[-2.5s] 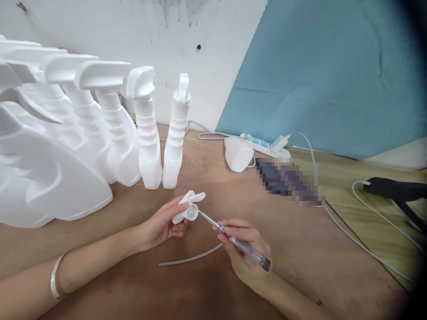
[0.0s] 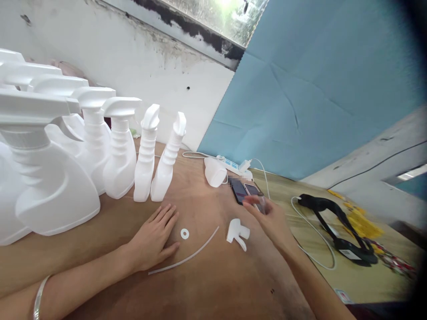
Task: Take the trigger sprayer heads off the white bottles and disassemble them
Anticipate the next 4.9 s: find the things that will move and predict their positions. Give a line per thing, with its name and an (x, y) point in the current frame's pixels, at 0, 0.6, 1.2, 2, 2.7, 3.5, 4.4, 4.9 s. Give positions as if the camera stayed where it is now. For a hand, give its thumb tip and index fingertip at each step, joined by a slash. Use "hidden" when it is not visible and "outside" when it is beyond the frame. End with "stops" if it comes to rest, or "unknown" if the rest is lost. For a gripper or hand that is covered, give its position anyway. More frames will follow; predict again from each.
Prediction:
clear-handled screwdriver: (262, 205) (201, 149) (198, 137) hidden hidden hidden hidden (241, 244)
white plastic bottle: (164, 172) (164, 172) (165, 172) (206, 241) (198, 234) (198, 232) (197, 180) (212, 169)
white trigger sprayer head: (179, 125) (179, 125) (180, 124) (257, 192) (246, 209) (249, 206) (273, 207) (223, 204)
translucent dip tube: hidden hidden hidden hidden hidden hidden (235, 244) (267, 279)
left hand: (178, 242)/(182, 213) (181, 242)/(174, 230) (179, 240)/(174, 232) (182, 249)/(192, 229) (194, 255)/(190, 208) (189, 231)/(185, 219) (206, 191)/(188, 179) (224, 173)/(206, 160)
right hand: (245, 203)/(245, 200) (177, 151)/(188, 139) (174, 137)/(187, 130) (257, 188)/(248, 195) (240, 200)/(243, 215) (248, 199)/(244, 204) (282, 203)/(278, 205) (235, 220)/(229, 212)

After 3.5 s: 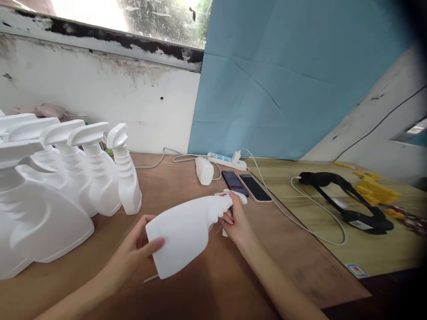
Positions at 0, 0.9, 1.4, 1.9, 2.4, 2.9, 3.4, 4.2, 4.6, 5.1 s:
clear-handled screwdriver: hidden hidden (223, 236) (222, 237) (205, 223) hidden hidden (222, 160) (193, 211) (194, 212)
white plastic bottle: (183, 233) (181, 182) (197, 169) (201, 168) (198, 170) (197, 170) stops
white trigger sprayer head: (234, 197) (258, 193) (210, 201) (203, 207) (174, 220) (174, 220) (174, 220) (174, 220) (172, 222) (167, 234)
translucent dip tube: hidden (218, 237) (236, 264) (240, 270) (212, 272) (212, 272) (212, 272) (212, 272) (225, 259) (167, 187)
white plastic bottle: (204, 171) (204, 171) (204, 171) (204, 171) (204, 171) (209, 172) (214, 173) (209, 172) stops
left hand: (164, 233)/(164, 222) (190, 191)/(172, 184) (208, 170)/(190, 162) (210, 170)/(195, 163) (197, 175)/(189, 169) (197, 183)/(190, 172) (195, 181)/(190, 171) (179, 196)/(182, 187) (174, 237)/(177, 218) (167, 233)/(170, 224)
right hand: (227, 191)/(226, 196) (262, 188)/(257, 191) (216, 213)/(210, 207) (209, 217)/(202, 216) (199, 222)/(203, 230) unknown

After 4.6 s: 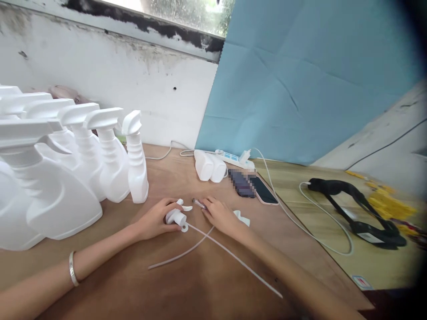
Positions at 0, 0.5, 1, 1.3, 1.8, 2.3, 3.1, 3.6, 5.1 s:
clear-handled screwdriver: (200, 205) (203, 207) (203, 207) (203, 207) (203, 207) (203, 207) (201, 197) (204, 210) (187, 191)
white trigger sprayer head: (177, 214) (173, 225) (173, 224) (173, 223) (174, 249) (171, 265) (174, 219) stops
translucent dip tube: (234, 256) (179, 180) (216, 204) (217, 186) (174, 171) (166, 220) (191, 223) stops
left hand: (181, 229)/(184, 212) (174, 224)/(177, 216) (178, 229)/(174, 221) (178, 230)/(173, 223) (176, 257)/(180, 244) (168, 274)/(179, 257) (172, 225)/(176, 214) (175, 223)/(177, 213) (174, 221)/(175, 210)
right hand: (204, 209)/(196, 200) (171, 220)/(169, 214) (177, 217)/(175, 221) (180, 209)/(178, 211) (193, 202)/(198, 204) (203, 214)/(207, 215) (204, 200)/(206, 202) (203, 215)/(203, 209) (184, 194)/(189, 191)

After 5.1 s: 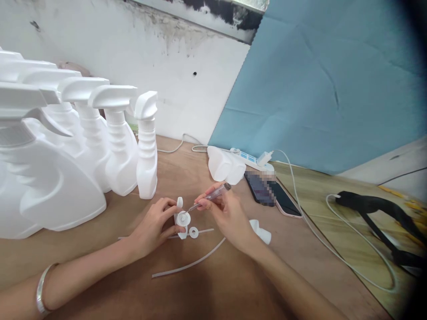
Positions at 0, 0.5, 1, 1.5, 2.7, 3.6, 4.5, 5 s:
white trigger sprayer head: (260, 232) (260, 232) (260, 232) (260, 232) (260, 232) (260, 232) (258, 236) (264, 242)
clear-handled screwdriver: (209, 197) (207, 198) (218, 204) (238, 222) (230, 212) (187, 253) (283, 243) (309, 264)
white ring gasket: (193, 232) (193, 232) (193, 232) (193, 232) (206, 214) (176, 251) (190, 266) (190, 266)
translucent dip tube: (192, 264) (192, 264) (192, 264) (192, 264) (192, 264) (157, 264) (186, 306) (186, 306)
white trigger sprayer head: (182, 219) (185, 224) (179, 218) (180, 217) (179, 213) (176, 213) (230, 230) (241, 225)
left hand: (185, 227)/(186, 214) (185, 231)/(190, 217) (175, 218)/(184, 216) (174, 221)/(181, 228) (179, 221)/(178, 213) (178, 222)/(173, 211) (234, 239)/(235, 225) (248, 234)/(243, 223)
right hand: (202, 198)/(207, 195) (200, 196)/(206, 194) (203, 202)/(209, 200) (218, 204)/(216, 210) (207, 214)/(209, 214) (179, 258)/(186, 258) (248, 240)/(257, 228) (269, 260)/(261, 230)

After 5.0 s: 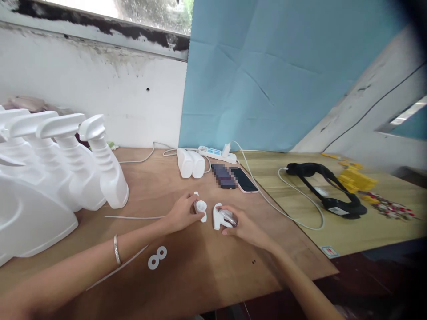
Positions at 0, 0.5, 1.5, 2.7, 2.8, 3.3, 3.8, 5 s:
white trigger sprayer head: (220, 217) (223, 207) (223, 201) (211, 202) stops
clear-handled screwdriver: (229, 219) (234, 211) (238, 201) (220, 195) (220, 196) (224, 207) (228, 218) hidden
white plastic bottle: (111, 178) (111, 178) (111, 178) (111, 178) (111, 178) (111, 178) (111, 178) (150, 272)
white trigger sprayer head: (92, 129) (92, 129) (92, 129) (92, 129) (92, 129) (92, 129) (92, 129) (219, 178)
left hand: (203, 214)/(201, 207) (204, 213)/(202, 201) (198, 218)/(205, 206) (206, 191)/(202, 184) (207, 191)/(203, 185) (197, 184)/(194, 175) (120, 185)/(99, 192) (136, 224)/(165, 247)
right hand: (224, 230)/(217, 209) (222, 209)/(229, 209) (230, 204)/(234, 202) (208, 199)/(213, 197) (209, 197)/(213, 197) (225, 192)/(218, 195) (225, 213)/(230, 212) (208, 175)/(206, 190)

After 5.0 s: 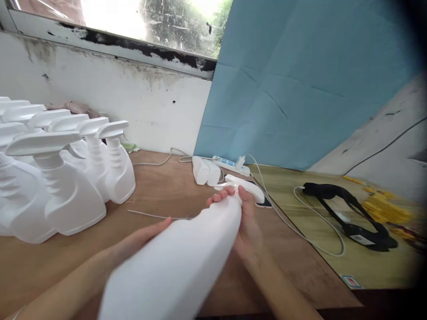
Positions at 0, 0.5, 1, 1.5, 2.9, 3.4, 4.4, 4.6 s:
clear-handled screwdriver: hidden hidden (241, 230) (241, 230) (241, 230) (241, 230) (248, 233) (272, 211)
white plastic bottle: (177, 262) (189, 242) (170, 190) (190, 166) (186, 167) stops
white trigger sprayer head: (243, 188) (256, 203) (367, 230) (248, 207) hidden (112, 293) (167, 227) (168, 227)
translucent dip tube: hidden hidden (302, 245) (266, 259) (214, 212) (164, 222) (140, 213) (140, 213)
left hand: (172, 217)/(193, 241) (166, 271)/(182, 226) (168, 187)/(165, 175) (199, 166)/(192, 159) unknown
right hand: (237, 183)/(232, 196) (248, 194)/(242, 200) (400, 244)/(394, 237) (250, 218)/(240, 220) (183, 259)/(178, 260) (123, 257)/(119, 250) (246, 233)/(249, 239) (255, 214)/(257, 212)

